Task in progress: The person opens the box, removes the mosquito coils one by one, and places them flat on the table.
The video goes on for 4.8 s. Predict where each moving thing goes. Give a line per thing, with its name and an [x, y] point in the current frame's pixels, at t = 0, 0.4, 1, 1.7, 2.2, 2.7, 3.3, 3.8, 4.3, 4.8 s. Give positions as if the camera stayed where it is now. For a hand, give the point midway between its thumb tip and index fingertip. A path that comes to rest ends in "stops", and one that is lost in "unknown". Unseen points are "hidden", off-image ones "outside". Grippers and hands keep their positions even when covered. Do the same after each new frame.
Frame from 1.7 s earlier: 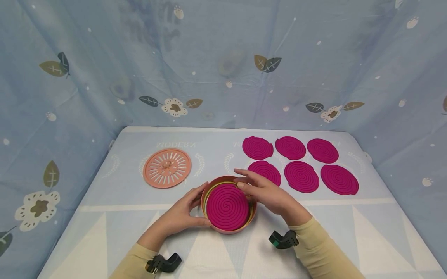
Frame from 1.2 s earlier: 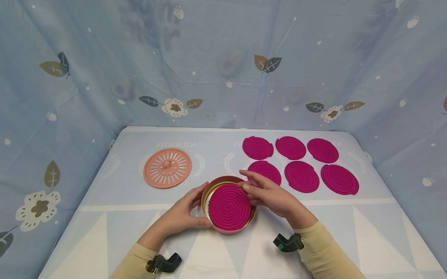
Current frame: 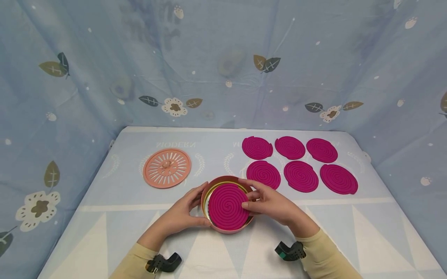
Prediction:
magenta spiral mosquito coil: [229, 207] [229, 207] [230, 205] [231, 202] [237, 200] [248, 199] [260, 200] [271, 198] [279, 199] [280, 205]
right hand: [239, 194] [237, 197] [238, 196] [242, 192] [250, 192] [260, 191] [274, 193] [285, 193] [292, 195] [292, 198]

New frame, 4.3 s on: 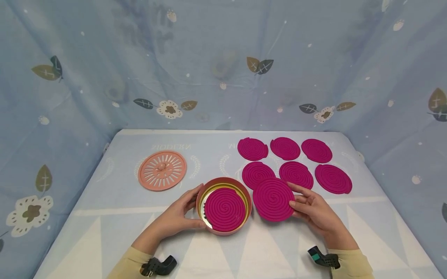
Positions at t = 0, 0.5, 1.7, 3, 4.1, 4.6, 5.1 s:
magenta spiral mosquito coil: [274, 200] [275, 206] [273, 218] [270, 221] stops
right hand: [287, 195] [288, 198] [284, 208] [295, 205] [286, 190] [267, 181] [248, 179]

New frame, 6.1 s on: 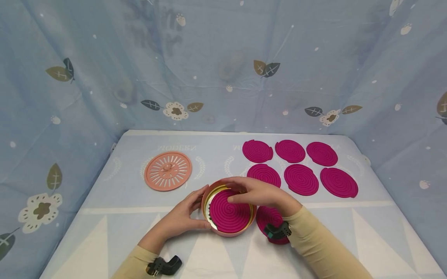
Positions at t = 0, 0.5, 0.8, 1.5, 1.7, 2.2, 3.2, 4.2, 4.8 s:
right hand: [222, 192] [219, 193] [219, 190] [223, 184] [224, 183] [228, 183] [233, 195] [232, 198] [234, 194]

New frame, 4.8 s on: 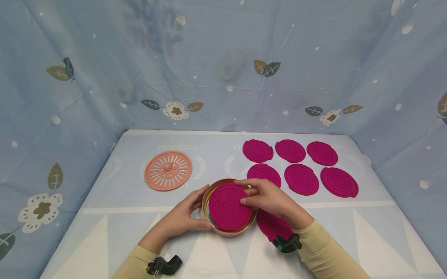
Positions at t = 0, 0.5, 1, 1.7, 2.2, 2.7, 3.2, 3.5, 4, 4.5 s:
magenta spiral mosquito coil: [230, 207] [234, 204] [241, 200] [254, 197] [265, 195] [279, 196] [292, 200] [300, 202] [312, 207] [318, 211]
right hand: [235, 194] [240, 191] [249, 188] [264, 185] [276, 185] [292, 188] [306, 192] [314, 195] [326, 200] [332, 205]

